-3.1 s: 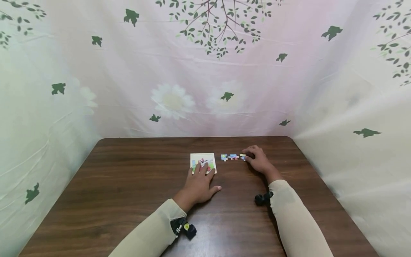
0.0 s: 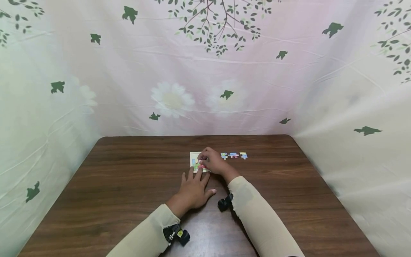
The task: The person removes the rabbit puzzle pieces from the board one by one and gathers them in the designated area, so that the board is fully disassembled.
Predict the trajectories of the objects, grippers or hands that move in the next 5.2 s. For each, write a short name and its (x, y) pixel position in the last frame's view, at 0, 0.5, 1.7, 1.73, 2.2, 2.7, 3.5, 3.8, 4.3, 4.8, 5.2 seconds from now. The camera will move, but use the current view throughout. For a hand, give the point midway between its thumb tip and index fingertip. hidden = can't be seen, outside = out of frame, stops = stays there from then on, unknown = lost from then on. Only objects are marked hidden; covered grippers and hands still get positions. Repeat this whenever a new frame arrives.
blue, green and white puzzle piece: (195, 161) (196, 160) (201, 157) (202, 157) (209, 157) (220, 158) (227, 160) stops
right hand: (201, 162) (202, 161) (206, 157) (207, 157) (215, 156) (225, 158) (232, 161) stops

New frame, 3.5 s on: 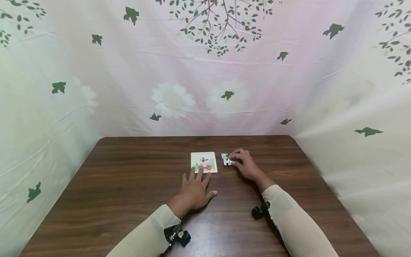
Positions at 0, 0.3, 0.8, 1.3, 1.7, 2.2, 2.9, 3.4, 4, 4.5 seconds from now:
right hand: (233, 161) (232, 162) (231, 163) (231, 164) (231, 162) (221, 160) (209, 161) stops

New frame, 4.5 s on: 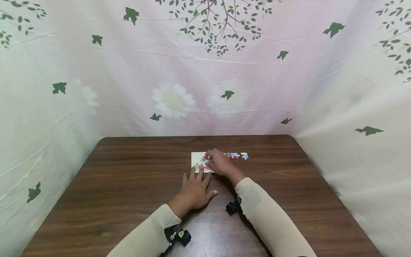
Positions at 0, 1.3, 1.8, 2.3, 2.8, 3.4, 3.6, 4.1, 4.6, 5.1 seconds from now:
pink and white rabbit-face puzzle piece: (204, 160) (205, 159) (210, 159) (219, 158) (230, 159) (236, 162) stops
right hand: (207, 162) (209, 160) (214, 159) (223, 158) (235, 160) (241, 162) (241, 163) (241, 164) (242, 164) (239, 161)

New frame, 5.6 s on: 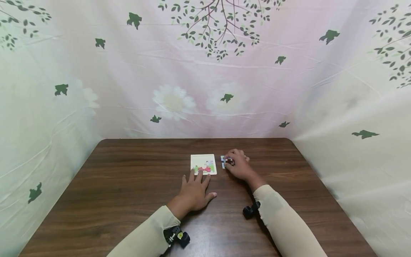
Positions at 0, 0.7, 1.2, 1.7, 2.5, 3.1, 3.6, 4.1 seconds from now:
pale lavender and white puzzle piece: (211, 163) (211, 163) (211, 163) (211, 164) (210, 164) (211, 161) (215, 160) (221, 158)
right hand: (227, 163) (215, 163) (213, 165) (214, 165) (214, 164) (215, 161) (219, 159) (227, 159)

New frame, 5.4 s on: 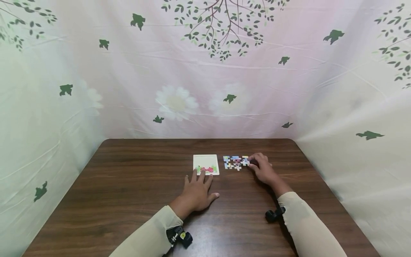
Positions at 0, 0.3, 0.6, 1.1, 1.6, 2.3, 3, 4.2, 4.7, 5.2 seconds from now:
right hand: (253, 163) (253, 164) (254, 165) (254, 167) (254, 167) (254, 166) (253, 164) (229, 159) (213, 161) (206, 169)

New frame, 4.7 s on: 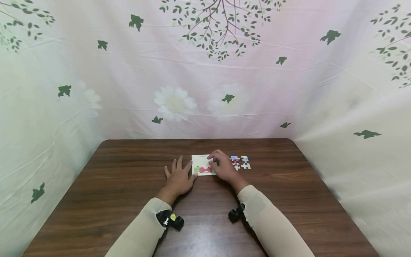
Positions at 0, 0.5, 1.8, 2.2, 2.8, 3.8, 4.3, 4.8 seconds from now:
right hand: (211, 161) (205, 169) (203, 171) stops

